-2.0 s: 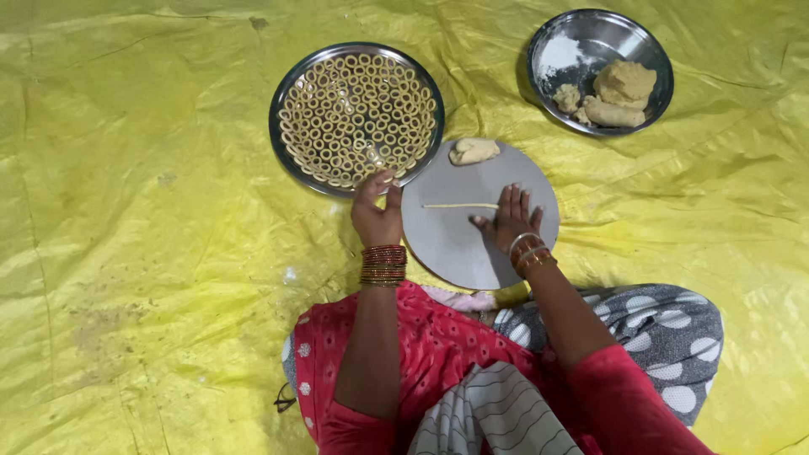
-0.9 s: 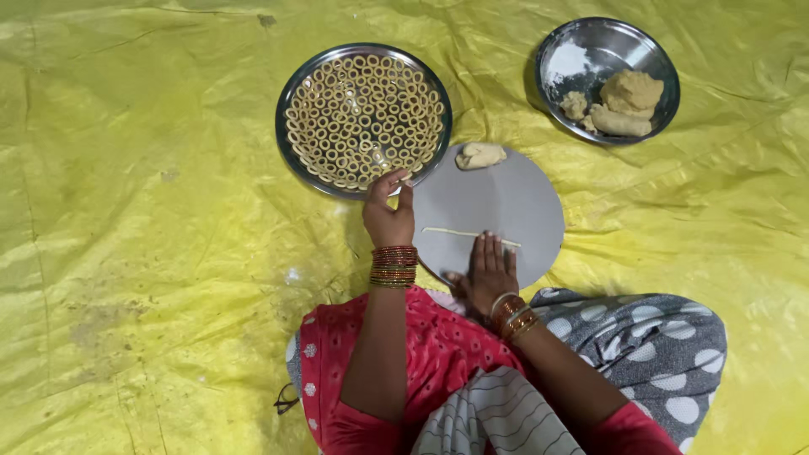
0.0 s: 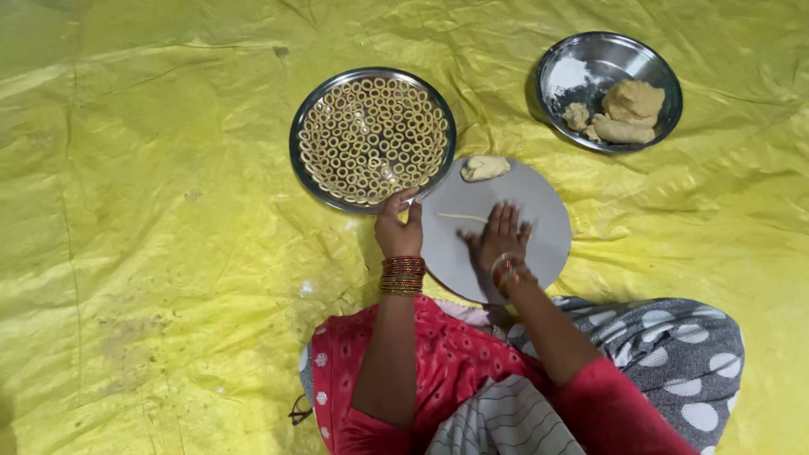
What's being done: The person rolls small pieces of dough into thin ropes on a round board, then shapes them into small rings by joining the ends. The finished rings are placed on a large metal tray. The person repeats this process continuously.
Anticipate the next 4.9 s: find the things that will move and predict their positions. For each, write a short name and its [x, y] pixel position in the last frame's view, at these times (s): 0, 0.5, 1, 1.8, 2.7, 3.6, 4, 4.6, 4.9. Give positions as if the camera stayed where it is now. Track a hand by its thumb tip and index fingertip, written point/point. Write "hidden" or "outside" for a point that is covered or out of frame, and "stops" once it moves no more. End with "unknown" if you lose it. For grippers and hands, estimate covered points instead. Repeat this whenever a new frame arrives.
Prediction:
thin dough rope: [484, 220] [482, 218] [480, 218] [477, 227] [477, 244] [482, 234] [484, 223] [489, 228] [485, 253]
left hand: [418, 203]/[413, 191] [425, 204]/[421, 193] [429, 206]/[424, 196] [427, 207]/[421, 195] [433, 213]/[426, 201] stops
right hand: [463, 230]/[502, 204] [460, 227]/[500, 200] [457, 226]/[497, 198] [447, 241]/[482, 210] [460, 277]/[488, 239] [477, 270]/[508, 236] [484, 240]/[522, 215] [483, 244]/[525, 219] [472, 290]/[508, 256]

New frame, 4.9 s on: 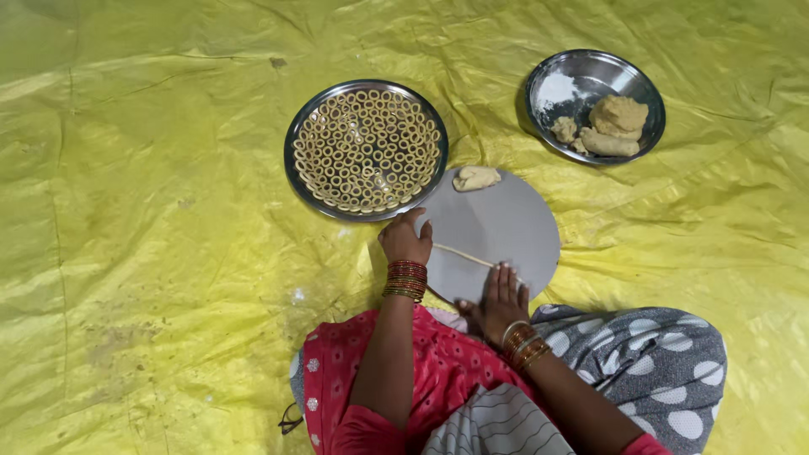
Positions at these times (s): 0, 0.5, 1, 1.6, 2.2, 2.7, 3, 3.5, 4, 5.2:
thin dough rope: [477, 260] [481, 230] [487, 229] [486, 233] [486, 236] [487, 239] [486, 243] [480, 242] [476, 249] [472, 253]
left hand: [428, 225]/[421, 211] [428, 228]/[420, 215] [429, 230]/[421, 217] [429, 228]/[421, 215] [431, 232]/[423, 219] [432, 232]/[425, 219] [433, 232]/[426, 218] [434, 231]/[428, 218] [435, 233]/[429, 220] [415, 221]/[405, 208]
right hand: [464, 296]/[499, 263] [496, 240]/[534, 214] [491, 254]/[531, 229] [493, 263]/[533, 238] [497, 276]/[538, 251] [493, 280]/[536, 254] [474, 272]/[507, 238] [468, 273]/[502, 240] [462, 283]/[497, 251] [447, 286]/[478, 251]

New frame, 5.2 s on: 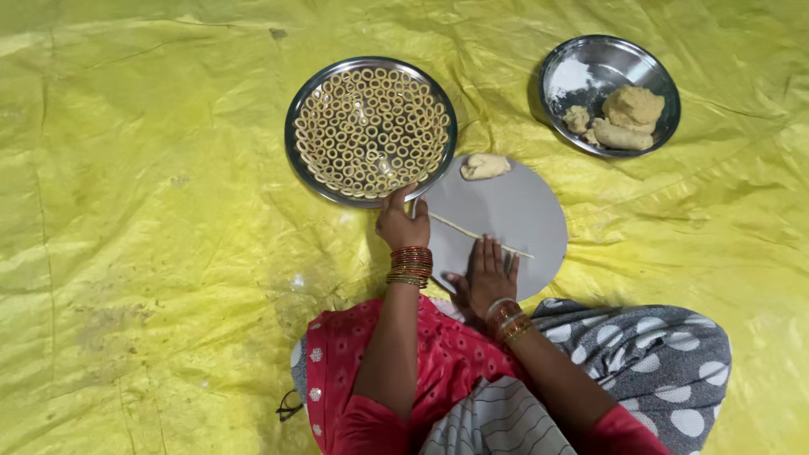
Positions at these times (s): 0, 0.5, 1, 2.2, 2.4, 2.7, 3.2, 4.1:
left hand: [422, 201]/[412, 187] [420, 202]/[411, 189] [425, 201]/[416, 186] [429, 207]/[424, 198] [431, 206]/[426, 198] [432, 209]/[427, 198] [422, 202]/[413, 187] [423, 199]/[416, 185]
right hand: [451, 269]/[483, 235] [439, 251]/[468, 213] [440, 260]/[471, 220] [520, 263]/[518, 257] [518, 260]/[521, 256] [535, 245]/[530, 243] [453, 273]/[463, 244] [422, 239]/[433, 200]

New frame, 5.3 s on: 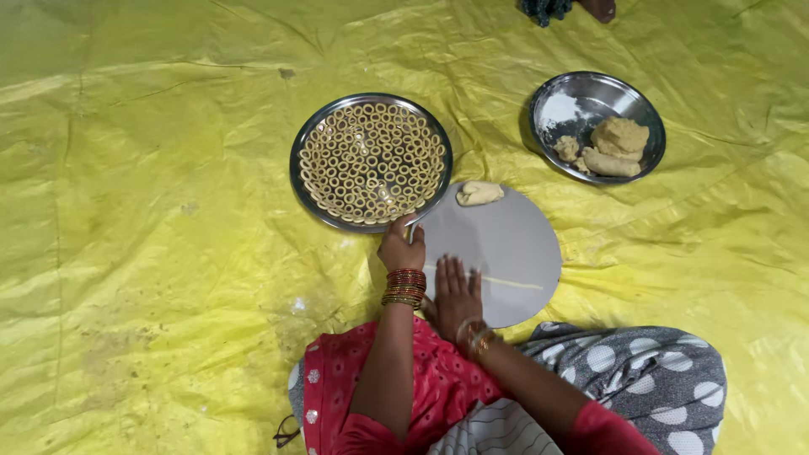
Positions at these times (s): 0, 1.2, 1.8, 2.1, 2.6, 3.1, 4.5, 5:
thin dough rope: [480, 278] [485, 272] [486, 274] [486, 274] [487, 260] [490, 253] [489, 268] [491, 258]
left hand: [419, 227]/[412, 216] [421, 268]/[413, 255] [422, 265]/[415, 253] [415, 266]/[415, 254] [403, 261]/[401, 245] [398, 259]/[393, 243] [400, 257]/[400, 244] [402, 262]/[400, 245]
right hand: [424, 301]/[443, 259] [432, 296]/[448, 255] [431, 295]/[450, 255] [433, 292]/[449, 253] [427, 282]/[444, 240] [422, 261]/[446, 225] [428, 286]/[450, 248] [428, 270]/[453, 234]

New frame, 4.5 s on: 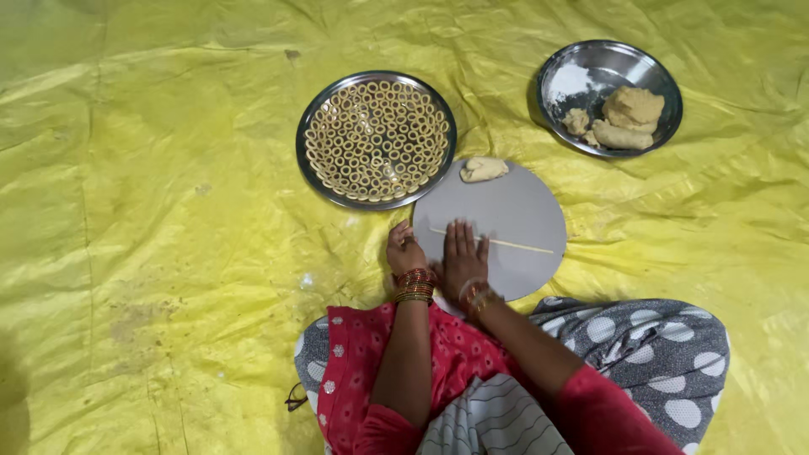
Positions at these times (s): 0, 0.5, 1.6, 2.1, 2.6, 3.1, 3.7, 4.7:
thin dough rope: [492, 241] [494, 232] [496, 251] [492, 248] [500, 249] [514, 253] [512, 251] [488, 252]
left hand: [406, 233]/[406, 221] [408, 238]/[406, 222] [443, 247]/[447, 240] [434, 246]/[439, 236] [443, 245]/[444, 237] [462, 250]/[463, 245] [456, 248]/[459, 239] [435, 259]/[436, 257]
right hand: [431, 260]/[453, 223] [432, 244]/[456, 209] [548, 222]/[551, 215] [544, 223]/[542, 217] [541, 226]/[540, 218] [488, 270]/[487, 239] [487, 268]/[484, 242] [505, 249]/[501, 232]

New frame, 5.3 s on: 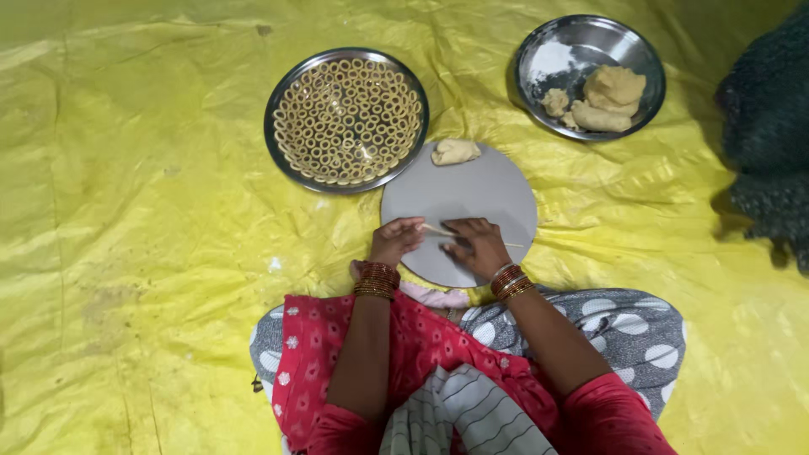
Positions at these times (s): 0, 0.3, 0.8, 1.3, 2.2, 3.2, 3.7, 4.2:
thin dough rope: [469, 239] [471, 242] [469, 245] [470, 244] [472, 245] [475, 247] [483, 248] [483, 248]
left hand: [416, 230]/[419, 221] [420, 223]/[429, 218] [430, 229]/[431, 217] [438, 237]/[436, 221] [434, 243]/[437, 220] [440, 239]/[439, 224] [440, 244]/[441, 222] [432, 241]/[435, 224]
right hand: [445, 249]/[446, 223] [441, 250]/[443, 226] [450, 242]/[446, 235] [454, 243]/[446, 236] [456, 241]/[451, 238] [463, 233]/[459, 223] [454, 237]/[442, 234] [453, 240]/[444, 235]

